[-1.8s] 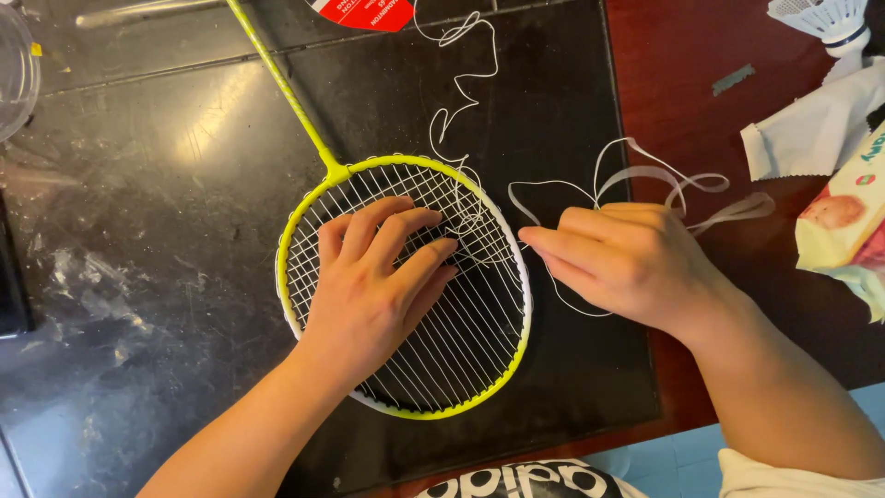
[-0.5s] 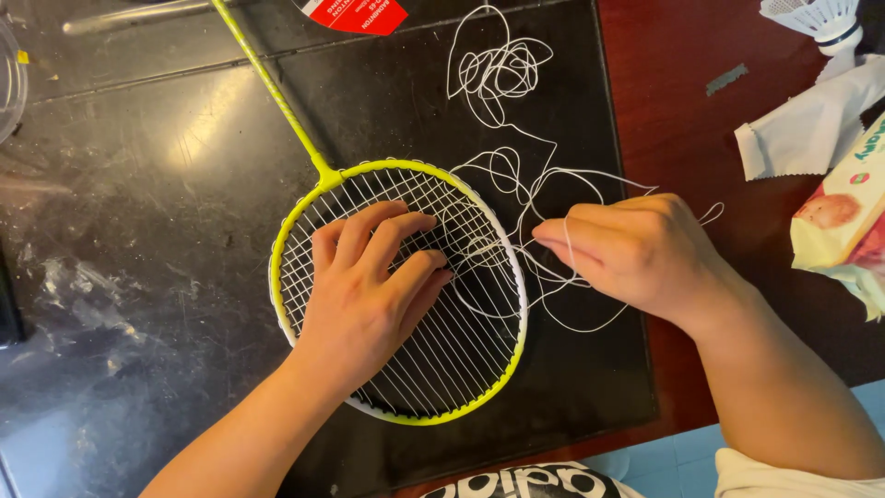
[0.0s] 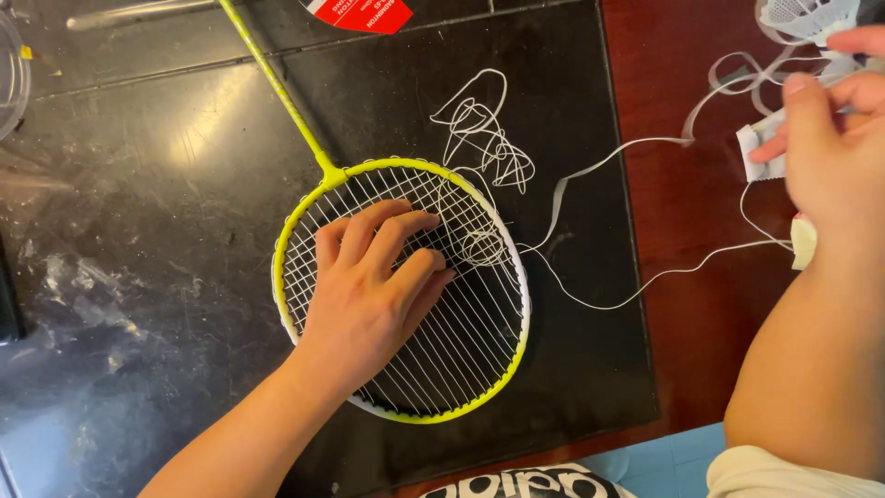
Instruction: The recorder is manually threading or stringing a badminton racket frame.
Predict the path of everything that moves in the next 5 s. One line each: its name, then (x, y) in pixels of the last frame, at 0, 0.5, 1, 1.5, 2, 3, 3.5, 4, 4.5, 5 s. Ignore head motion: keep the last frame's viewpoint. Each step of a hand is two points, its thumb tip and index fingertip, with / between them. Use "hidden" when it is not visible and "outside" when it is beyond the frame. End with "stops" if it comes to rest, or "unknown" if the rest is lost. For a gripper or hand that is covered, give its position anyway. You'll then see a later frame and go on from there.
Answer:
long white racket string: (560, 187) (527, 172) (580, 209) (538, 199) (531, 178) (558, 177) (634, 186) (514, 208) (649, 174) (588, 160)
left hand: (444, 273)/(429, 264) (446, 293)/(484, 252) (442, 281)/(447, 258) stops
right hand: (823, 91)/(819, 84) (545, 260)/(533, 242) (791, 100)/(784, 105) (617, 216)/(629, 192) (613, 187)/(618, 179) (537, 253)/(510, 223) (845, 91)/(841, 92) (544, 276)/(537, 254) (845, 83)/(846, 76) (542, 263)/(529, 244)

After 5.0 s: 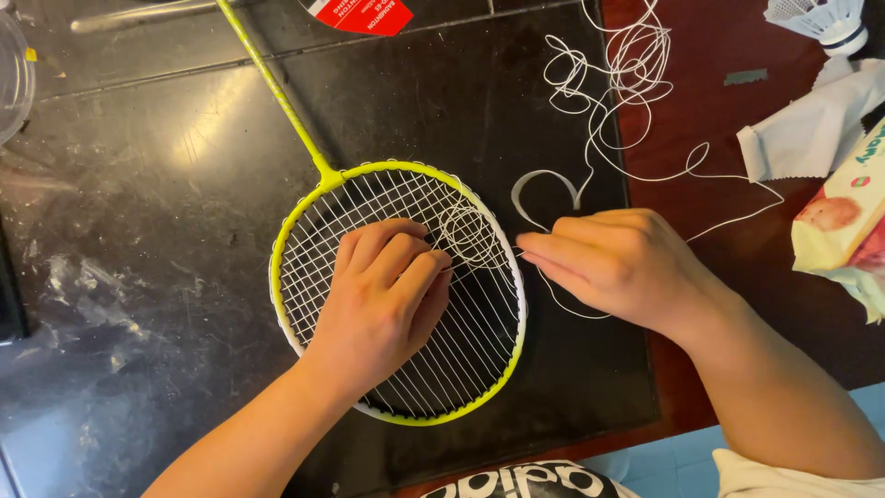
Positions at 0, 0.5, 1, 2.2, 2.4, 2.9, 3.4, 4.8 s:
yellow and white badminton racket: (389, 275) (389, 275) (389, 275) (399, 270) (401, 273) (415, 271) (410, 271) (419, 263)
long white racket string: (588, 159) (688, 122) (618, 124) (658, 86) (658, 84) (677, 92) (667, 82) (657, 83)
left hand: (447, 278)/(445, 261) (444, 277)/(442, 260) (446, 278)/(447, 259) (451, 298)/(445, 285) (457, 299)/(449, 292) (446, 323)/(432, 298) (440, 303)/(438, 284) (394, 294)/(372, 302)
right hand: (542, 261)/(529, 243) (883, 79)/(838, 105) (553, 255)/(546, 234) (515, 249)/(527, 232) (519, 246)/(525, 232) (532, 243)/(516, 228) (526, 249)/(513, 235) (534, 239)/(519, 221)

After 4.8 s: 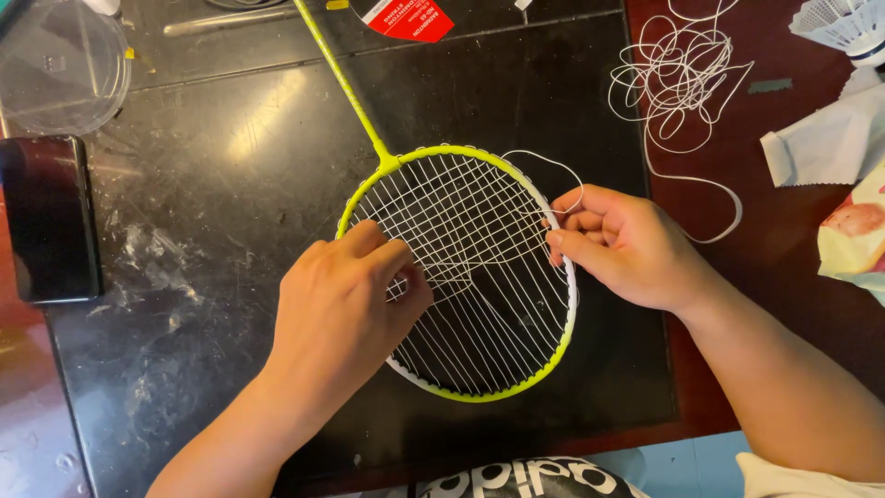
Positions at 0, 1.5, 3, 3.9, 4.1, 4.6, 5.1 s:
long white racket string: (675, 94) (666, 87) (660, 155) (658, 169) (657, 183) (598, 196) (509, 227)
left hand: (422, 282)/(402, 287) (451, 286)/(479, 247) (462, 289)/(481, 252) (457, 289)/(470, 263) (390, 285)/(392, 278) (477, 310)/(501, 275) (339, 282)/(338, 283)

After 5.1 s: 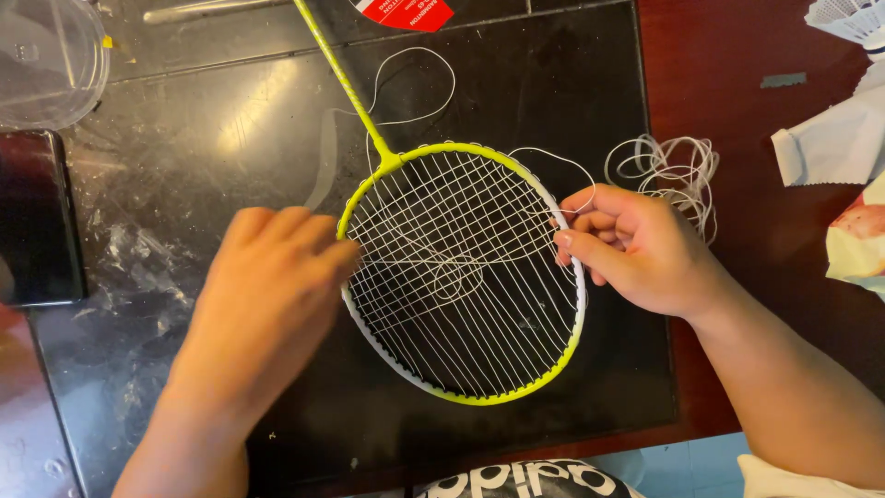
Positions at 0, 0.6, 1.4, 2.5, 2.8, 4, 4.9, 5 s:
long white racket string: (512, 221) (497, 208) (428, 199) (423, 180) (404, 180) (400, 189) (381, 175) (380, 177)
left hand: (335, 279)/(335, 280) (478, 289)/(458, 286) (471, 312)/(502, 271) (467, 291)/(494, 252) (351, 241)/(359, 222) (396, 270)/(404, 255) (464, 283)/(476, 260) (471, 281)/(469, 263)

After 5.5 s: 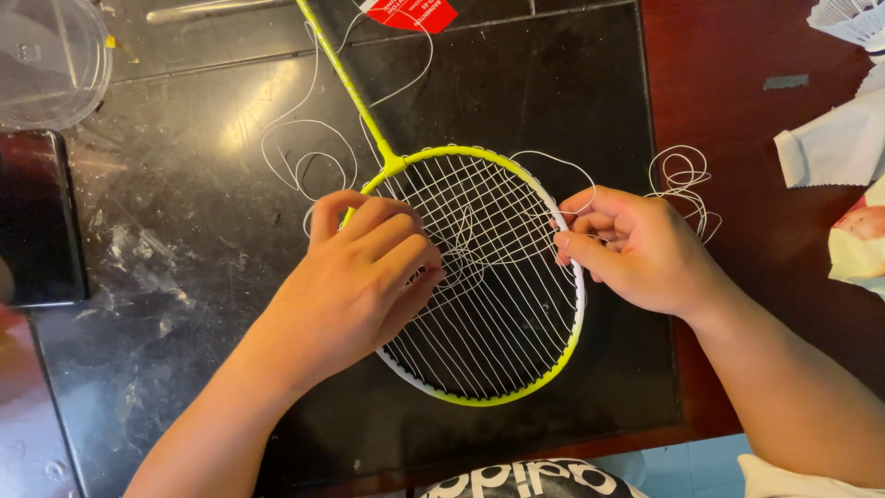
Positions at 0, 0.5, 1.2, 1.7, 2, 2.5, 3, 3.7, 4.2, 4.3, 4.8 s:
long white racket string: (373, 180) (368, 182) (351, 151) (338, 143) (336, 153) (342, 179) (324, 182) (309, 172) (294, 174) (289, 169) (301, 172)
left hand: (435, 282)/(431, 265) (452, 269)/(442, 262) (422, 273)/(437, 231) (455, 269)/(452, 253) (271, 233)/(257, 246) (466, 299)/(494, 262) (293, 232)/(281, 234) (458, 279)/(476, 255) (425, 250)/(419, 239) (413, 248)/(406, 238) (464, 255)/(476, 215)

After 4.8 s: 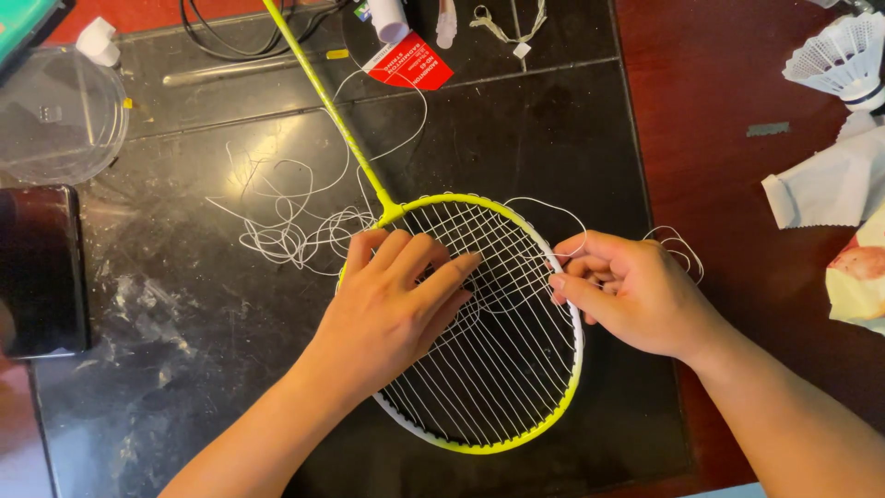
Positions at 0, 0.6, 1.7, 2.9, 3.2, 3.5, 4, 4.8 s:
yellow and white badminton racket: (449, 307) (451, 308) (454, 300) (465, 290) (468, 283) (467, 281) (481, 279) (488, 265)
long white racket string: (307, 224) (300, 227) (237, 266) (126, 228) (88, 271) (88, 271) (88, 271) (124, 257)
left hand: (463, 301)/(474, 263) (460, 301)/(457, 280) (447, 330)/(467, 292) (159, 231)/(89, 194) (358, 369)/(340, 374) (379, 374)/(383, 376) (394, 374)/(407, 377) (455, 362)/(441, 350)
right hand: (559, 285)/(547, 270) (561, 285)/(549, 271) (565, 279)/(554, 264) (569, 265)/(565, 249) (566, 258)/(571, 240) (569, 252)/(573, 235) (581, 235)/(588, 222) (584, 228)/(597, 216)

